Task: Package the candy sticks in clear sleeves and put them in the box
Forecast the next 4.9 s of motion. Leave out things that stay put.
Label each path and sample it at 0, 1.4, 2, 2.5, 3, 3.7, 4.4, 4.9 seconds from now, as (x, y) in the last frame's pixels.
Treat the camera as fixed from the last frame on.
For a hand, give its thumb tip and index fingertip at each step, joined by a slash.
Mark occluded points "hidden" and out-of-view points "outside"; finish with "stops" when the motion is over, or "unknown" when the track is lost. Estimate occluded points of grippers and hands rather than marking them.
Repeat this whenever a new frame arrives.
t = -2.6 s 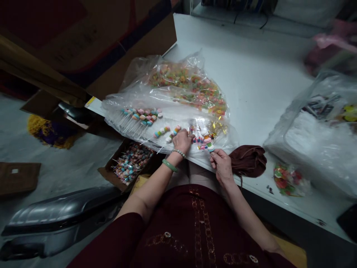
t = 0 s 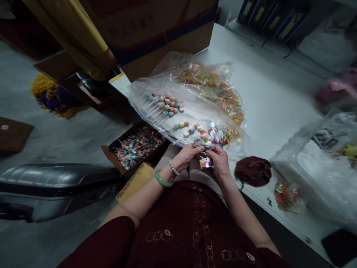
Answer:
marshmallow candy stick with blue bottom piece: (203, 135) (217, 142) (213, 145) (215, 145) (215, 143) (216, 143) stops
clear sleeve with colorful print: (204, 159) (201, 139) (197, 135) (201, 136) (197, 133) (201, 133) (199, 135) (202, 134)
left hand: (207, 149)/(208, 148) (197, 132)/(198, 133) (193, 128)/(196, 129) (195, 131)/(198, 131) (192, 128)/(194, 128) (195, 127)/(195, 128) (194, 128)/(195, 131) (197, 128)/(198, 129)
right hand: (206, 150)/(211, 154) (224, 149)/(222, 152) (220, 158)/(218, 157) (221, 157)/(219, 158) (223, 157)/(221, 157) (224, 158)/(220, 155) (221, 160)/(217, 156) (220, 157)/(219, 157)

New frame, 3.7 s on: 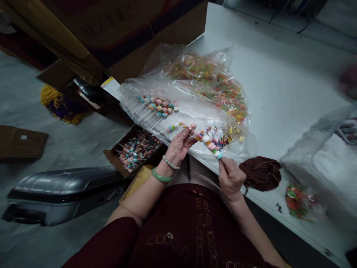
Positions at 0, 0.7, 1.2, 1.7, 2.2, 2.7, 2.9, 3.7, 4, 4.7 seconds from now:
marshmallow candy stick with blue bottom piece: (212, 147) (209, 149) (211, 149) (211, 147) (209, 149) (206, 149) (202, 150) (201, 146) (199, 145) (198, 144)
left hand: (189, 129)/(189, 130) (188, 130)/(188, 133) (190, 130)/(191, 132) (189, 132)/(191, 133) (194, 130)/(193, 131) (203, 138)/(202, 138) (199, 136)/(201, 139) (193, 132)/(196, 136) (196, 135)/(198, 139) (200, 138)/(201, 143)
right hand: (221, 163)/(217, 160) (218, 165)/(214, 161) (218, 161)/(217, 161) (217, 160)/(217, 161) (218, 163)/(214, 159) (210, 162)/(211, 164) (207, 162)/(211, 163) (209, 160)/(209, 162) (207, 159)/(208, 161) (204, 155)/(204, 158)

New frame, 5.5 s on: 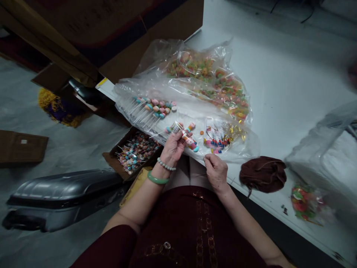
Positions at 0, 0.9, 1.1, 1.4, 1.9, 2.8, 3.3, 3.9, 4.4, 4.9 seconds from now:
marshmallow candy stick with blue bottom piece: (190, 141) (193, 138) (191, 137) (189, 138) (188, 145) (194, 144) (186, 138) (198, 142) (195, 138) (205, 151)
clear sleeve with colorful print: (185, 136) (194, 140) (193, 140) (190, 139) (188, 145) (194, 143) (186, 136) (199, 140) (196, 137) (207, 150)
gold twist tie: hidden hidden hidden hidden hidden hidden (202, 140) (192, 151) (190, 149) (194, 158)
left hand: (183, 128)/(183, 128) (203, 146)/(196, 136) (207, 149)/(201, 140) (202, 148)/(201, 152) unknown
right hand: (206, 158)/(203, 161) (206, 158)/(206, 154) (204, 155)/(206, 144) (206, 161)/(198, 154) (199, 160)/(196, 160) (199, 139)/(198, 142) (201, 142)/(198, 142) (199, 153)/(196, 154) (194, 151)/(191, 152) (193, 160)/(195, 153)

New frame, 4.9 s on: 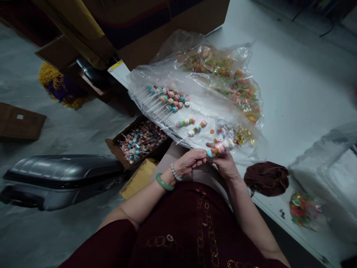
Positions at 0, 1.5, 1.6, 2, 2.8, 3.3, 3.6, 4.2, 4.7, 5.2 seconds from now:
marshmallow candy stick with blue bottom piece: (219, 149) (170, 172) hidden hidden hidden hidden hidden hidden hidden hidden
clear sleeve with colorful print: (221, 148) (172, 173) hidden hidden hidden hidden hidden hidden hidden hidden
marshmallow candy stick with white bottom piece: (197, 128) (197, 128) (197, 128) (197, 129) (209, 147) (210, 151) (218, 150) (250, 149) (246, 149) (250, 150)
gold twist tie: (207, 155) (160, 171) hidden hidden hidden hidden hidden hidden hidden hidden
left hand: (209, 155)/(205, 159) (162, 181)/(161, 175) unknown
right hand: (206, 157)/(208, 150) (178, 175)/(181, 178) (184, 170)/(184, 173) (194, 163)/(192, 166) (208, 165)/(207, 174) (211, 168)/(213, 176) (224, 167)/(220, 172) (244, 162)/(238, 161) (244, 162)/(237, 163) (247, 163)/(238, 165)

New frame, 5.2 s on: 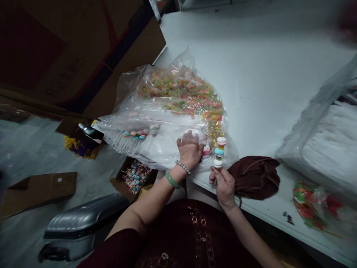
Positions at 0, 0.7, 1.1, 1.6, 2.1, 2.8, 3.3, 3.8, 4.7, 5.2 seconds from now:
marshmallow candy stick with white bottom piece: (220, 152) (224, 153) (221, 153) (220, 154) (216, 153) (215, 153) (215, 151) (215, 151) (210, 156) (184, 162)
clear sleeve with colorful print: hidden hidden hidden hidden hidden hidden hidden hidden (170, 150) (183, 188)
left hand: (202, 144)/(198, 135) (191, 144)/(191, 134) (206, 147)/(206, 135) (181, 147)/(181, 143) (196, 131)/(200, 128) (168, 138)/(170, 135) (173, 124)/(175, 127) (197, 144)/(203, 140) (169, 146)/(168, 149) (182, 186)/(184, 178)
right hand: (215, 170)/(210, 174) (216, 172)/(211, 175) (216, 171)/(211, 175) (214, 170)/(212, 167) (212, 169)/(211, 169) (212, 169)/(210, 168) (212, 168)/(211, 169) (210, 169)/(210, 173) (209, 170)/(207, 171) (180, 174)/(184, 171)

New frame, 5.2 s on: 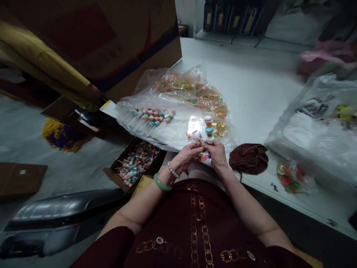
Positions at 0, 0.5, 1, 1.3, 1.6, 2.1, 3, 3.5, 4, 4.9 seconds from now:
marshmallow candy stick with white bottom piece: (209, 130) (192, 132) (196, 130) (196, 128) (193, 130) (195, 129) (194, 139) (181, 134) (183, 138) (186, 143)
clear sleeve with colorful print: (202, 154) (185, 146) (184, 143) (186, 140) (182, 142) (188, 146) (174, 136) (174, 135) (177, 137) (169, 134)
left hand: (205, 149)/(203, 147) (186, 140)/(187, 142) (189, 143)/(190, 145) (189, 140)/(190, 143) (182, 135)/(180, 138) (190, 141)/(190, 141) (173, 133)/(175, 135) (181, 134)/(180, 136) (175, 134)/(176, 139) (172, 132)/(172, 136)
right hand: (201, 143)/(202, 143) (189, 145)/(191, 147) (191, 144)/(193, 143) (189, 144)/(191, 140) (187, 145)/(189, 143) (191, 140)/(193, 143) (197, 150)/(197, 154) (180, 145)/(181, 143) unknown

